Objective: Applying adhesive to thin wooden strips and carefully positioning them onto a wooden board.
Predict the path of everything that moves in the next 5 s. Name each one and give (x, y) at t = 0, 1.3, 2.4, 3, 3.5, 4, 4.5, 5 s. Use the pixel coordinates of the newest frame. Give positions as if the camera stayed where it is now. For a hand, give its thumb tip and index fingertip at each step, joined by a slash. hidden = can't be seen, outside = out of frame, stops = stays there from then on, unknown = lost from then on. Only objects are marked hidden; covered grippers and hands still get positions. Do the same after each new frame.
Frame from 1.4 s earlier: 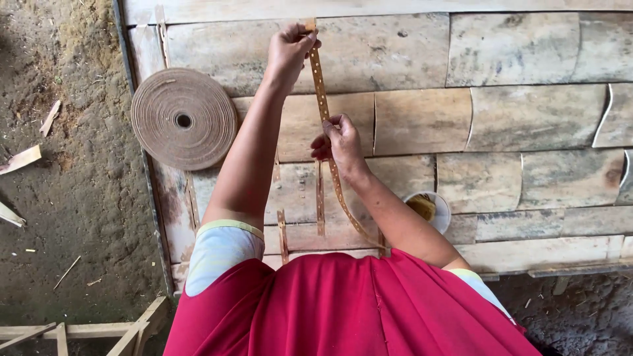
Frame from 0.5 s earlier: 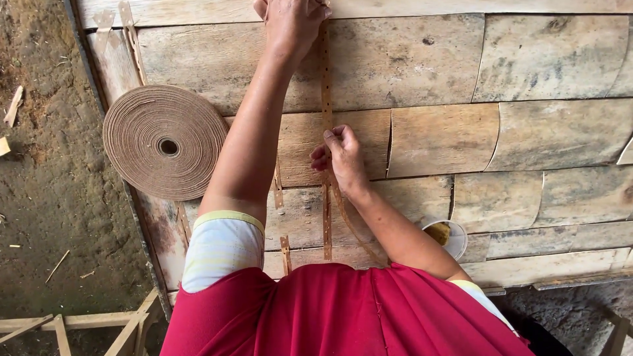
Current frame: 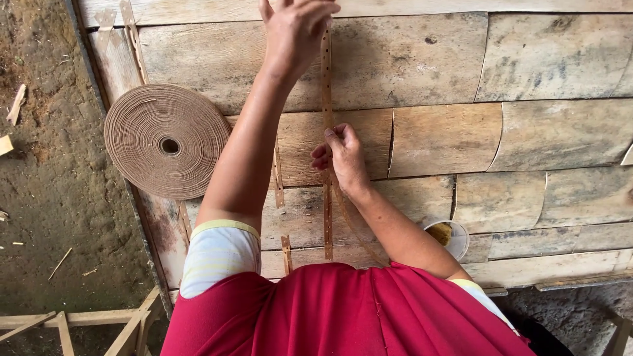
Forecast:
perforated brown tape strip: (327, 127) (331, 123) (333, 126) (333, 117) (356, 168) (369, 171) (345, 170) (355, 195)
left hand: (333, 20)/(338, 10) (335, 77)/(339, 57) (340, 123)/(344, 74) (321, 113)/(345, 77) (343, 126)/(333, 66) (345, 128)/(336, 69) (338, 139)/(334, 57) (372, 153)/(359, 80)
right hand: (328, 132)/(330, 137) (328, 132)/(331, 136) (330, 130)/(331, 135) (319, 127)/(318, 131) (320, 32)/outside outside (359, 82)/(360, 45) (378, 141)/(383, 139)

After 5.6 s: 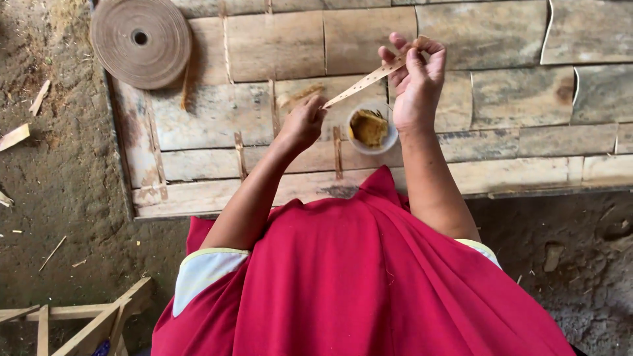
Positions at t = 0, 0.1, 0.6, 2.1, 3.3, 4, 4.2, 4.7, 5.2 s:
perforated brown tape strip: (364, 83) (375, 94) (399, 122) (352, 125) (315, 98) stops
left hand: (323, 113)/(326, 108) (328, 124)/(328, 118) (341, 144)/(340, 157) (350, 148)/(356, 140) (312, 36)/(312, 32) (306, 41)/(301, 28) (299, 34)/(303, 25) (311, 53)/(314, 36) (316, 61)/(315, 39)
right hand: (412, 51)/(418, 45) (434, 63)/(442, 57) (462, 81)/(489, 69) (368, 108)/(341, 109) (313, 113)/(310, 119) (309, 108)/(305, 114) stops

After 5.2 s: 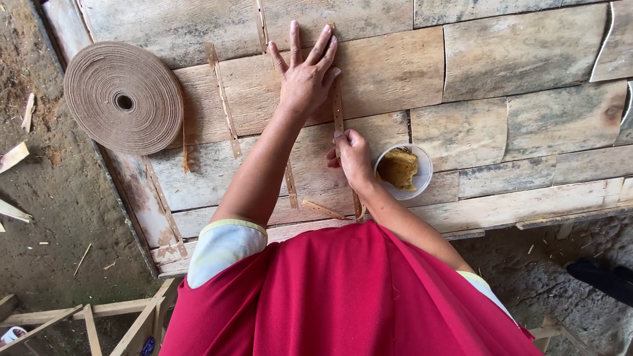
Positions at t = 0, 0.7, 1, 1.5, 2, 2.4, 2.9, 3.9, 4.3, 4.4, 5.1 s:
perforated brown tape strip: (338, 121) (340, 122) (341, 127) (342, 133) (345, 210) (356, 142) (399, 70) (413, 86) (373, 152) (385, 167) (435, 158)
left hand: (338, 69)/(336, 39) (332, 90)/(347, 60) (342, 102)/(346, 75) (347, 124)/(349, 74) (333, 123)/(349, 73) (350, 139)/(330, 70) (343, 135)/(335, 73) (337, 134)/(335, 55) (377, 108)/(350, 40) (399, 116)/(374, 48) (388, 186)/(386, 196)
right hand: (337, 135)/(334, 142) (339, 136)/(334, 143) (339, 135)/(337, 142) (339, 134)/(338, 143) (330, 139)/(330, 144) (350, 63)/(391, 30) (323, 27)/outside (340, 112)/(356, 51) (378, 97)/(378, 84) (394, 115)/(394, 109) (487, 120)/(486, 117)

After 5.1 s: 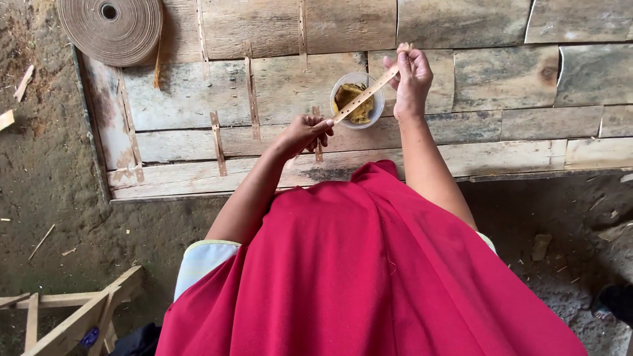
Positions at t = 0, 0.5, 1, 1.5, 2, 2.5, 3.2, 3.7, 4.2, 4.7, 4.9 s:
perforated brown tape strip: (368, 92) (384, 87) (330, 114) (370, 120) (434, 127) (422, 116) (395, 124) (378, 104) (371, 102) stops
plastic cup with yellow adhesive sponge: (357, 101) (357, 101) (357, 101) (357, 101) (365, 102) (327, 101) (298, 100) stops
left hand: (331, 123)/(330, 136) (337, 126)/(338, 136) (325, 112)/(331, 125) (367, 129)/(374, 126) (355, 136)/(352, 132) (327, 120)/(328, 88) (345, 92)/(365, 59) (369, 54)/(355, 35) (365, 54)/(362, 53) (360, 57)/(356, 52) (359, 58)/(355, 49)
right hand: (404, 53)/(403, 52) (361, 136)/(343, 113) (348, 135)/(340, 114) (396, 84)/(373, 83) (439, 90)/(432, 97) (420, 84)/(418, 90) (392, 98)/(390, 102) (379, 99)/(377, 107) (373, 106)/(372, 114) stops

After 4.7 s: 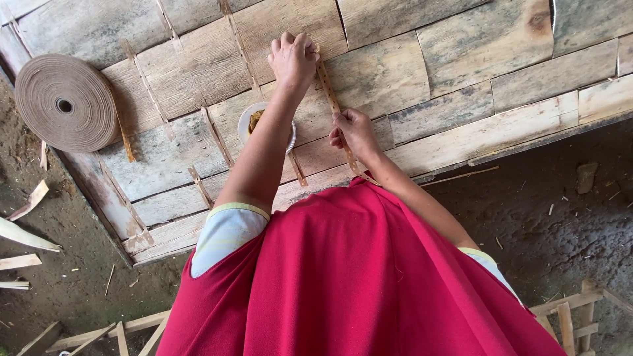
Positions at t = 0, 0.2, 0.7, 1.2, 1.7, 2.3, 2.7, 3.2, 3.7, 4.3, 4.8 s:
perforated brown tape strip: (334, 109) (335, 109) (337, 112) (337, 113) (336, 114) (338, 122) (347, 164) (339, 161) (343, 142) (340, 141) (353, 131)
left hand: (315, 53)/(308, 50) (314, 54)/(306, 46) (324, 83)/(325, 64) (328, 82)/(323, 59) (333, 86)/(323, 58) (336, 100)/(321, 57) (318, 86)/(324, 57) (322, 93)/(317, 58) (336, 98)/(322, 56) stops
right hand: (334, 116)/(334, 123) (334, 117)/(335, 124) (336, 116)/(336, 126) (336, 118)/(336, 128) (334, 122)/(337, 133) (335, 128)/(349, 144) (289, 120)/(284, 115) (244, 134)/(242, 130) (334, 123)/(347, 113) (340, 119)/(347, 108) (340, 104)/(342, 112)

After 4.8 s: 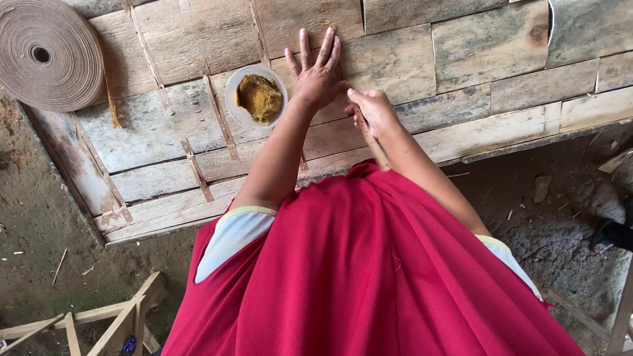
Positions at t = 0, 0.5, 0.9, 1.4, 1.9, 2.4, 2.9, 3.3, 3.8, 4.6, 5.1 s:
perforated brown tape strip: (360, 121) (356, 128) (356, 129) (355, 136) (355, 137) (360, 149) (362, 153) (374, 153) (382, 106) (395, 28) (404, 36)
left hand: (348, 84)/(337, 39) (346, 85)/(336, 39) (346, 83)/(335, 39) (346, 83)/(336, 38) (349, 94)/(336, 37) (357, 105)/(351, 73) (356, 120)/(351, 70) (331, 106)/(352, 71) (355, 124)/(335, 71) (354, 128)/(338, 77) (356, 126)/(333, 71)
right hand: (351, 92)/(351, 100) (349, 104)/(348, 111) (348, 114)/(348, 120) (348, 118)/(350, 130) (348, 119)/(353, 133) (351, 118)/(356, 135) (354, 127)/(354, 135) (365, 88)/(365, 95) (327, 56)/(356, 32) (313, 34)/outside (325, 55)/(353, 22)

